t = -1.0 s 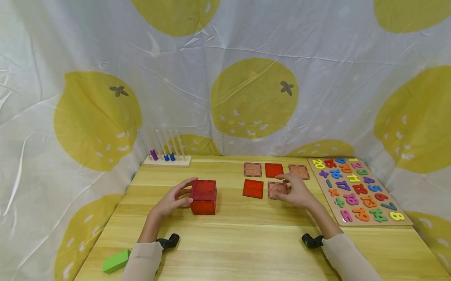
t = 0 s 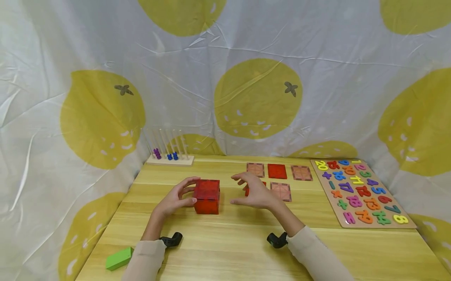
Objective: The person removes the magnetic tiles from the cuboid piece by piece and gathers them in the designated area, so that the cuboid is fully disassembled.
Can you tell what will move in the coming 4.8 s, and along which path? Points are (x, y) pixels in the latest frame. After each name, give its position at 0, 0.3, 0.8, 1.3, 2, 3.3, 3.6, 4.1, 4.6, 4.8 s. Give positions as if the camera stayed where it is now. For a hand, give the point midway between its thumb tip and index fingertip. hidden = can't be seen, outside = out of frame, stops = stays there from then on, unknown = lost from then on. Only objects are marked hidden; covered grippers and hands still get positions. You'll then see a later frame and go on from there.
red square magnetic tile: (207, 189) (207, 189) (207, 189) (208, 189) (208, 190) (264, 186) (289, 186) (305, 191) stops
right hand: (226, 190) (216, 191) (207, 190) (204, 191) (203, 192) (260, 186) (284, 186) (301, 191) (302, 194) (302, 195)

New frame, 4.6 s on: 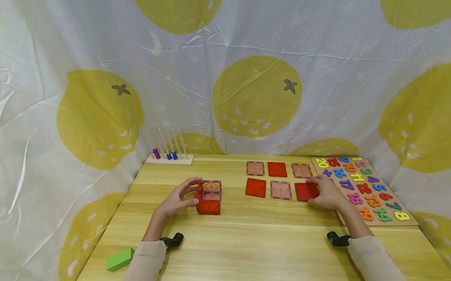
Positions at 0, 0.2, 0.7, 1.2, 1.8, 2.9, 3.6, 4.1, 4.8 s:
red square magnetic tile: (209, 208) (209, 208) (209, 208) (209, 208) (209, 208) (207, 206) (208, 206) (212, 204) (233, 205)
right hand: (302, 192) (303, 193) (299, 191) (276, 186) (240, 194) (208, 204) (206, 203) (211, 201) (232, 202)

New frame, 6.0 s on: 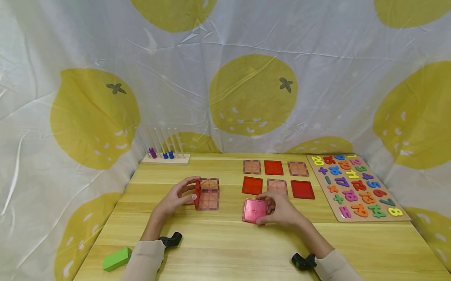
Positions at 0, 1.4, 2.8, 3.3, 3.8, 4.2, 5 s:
pink translucent square magnetic tile: (209, 184) (209, 184) (209, 184) (209, 186) (209, 186) (211, 185) (224, 186)
right hand: (252, 211) (247, 202) (211, 185) (208, 185) (206, 184) (209, 182) (224, 183)

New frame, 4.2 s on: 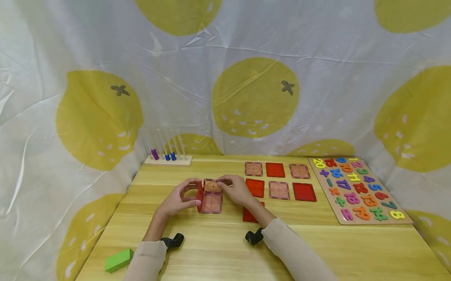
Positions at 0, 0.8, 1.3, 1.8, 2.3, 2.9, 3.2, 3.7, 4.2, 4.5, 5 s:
pink translucent square magnetic tile: (213, 186) (227, 188) (256, 195) (276, 202) (283, 210) (284, 213) stops
right hand: (211, 183) (226, 184) (255, 190) (277, 197) (283, 203) (283, 214) (282, 215) (284, 206) (272, 195) (257, 189) (230, 193)

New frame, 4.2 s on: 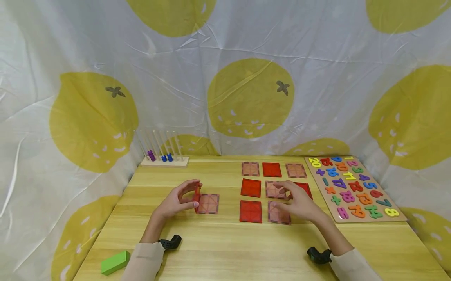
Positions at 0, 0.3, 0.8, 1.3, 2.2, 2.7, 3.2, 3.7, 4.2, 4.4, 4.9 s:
pink translucent square magnetic tile: (209, 204) (209, 204) (209, 204) (209, 204) (208, 204) (209, 205) (217, 202) (246, 200) (283, 205) (295, 207) (308, 213)
right hand: (268, 195) (253, 189) (226, 194) (212, 199) (203, 204) (204, 206) (211, 204) (240, 202) (277, 205) (289, 209) (303, 216)

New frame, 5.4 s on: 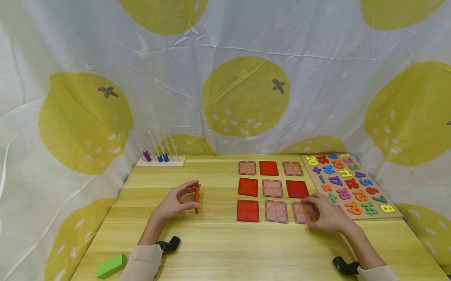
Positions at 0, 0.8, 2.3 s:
red square magnetic tile: (197, 197) (198, 198) (252, 241)
left hand: (193, 193) (195, 196) (254, 244)
right hand: (300, 215) (288, 203) (273, 197)

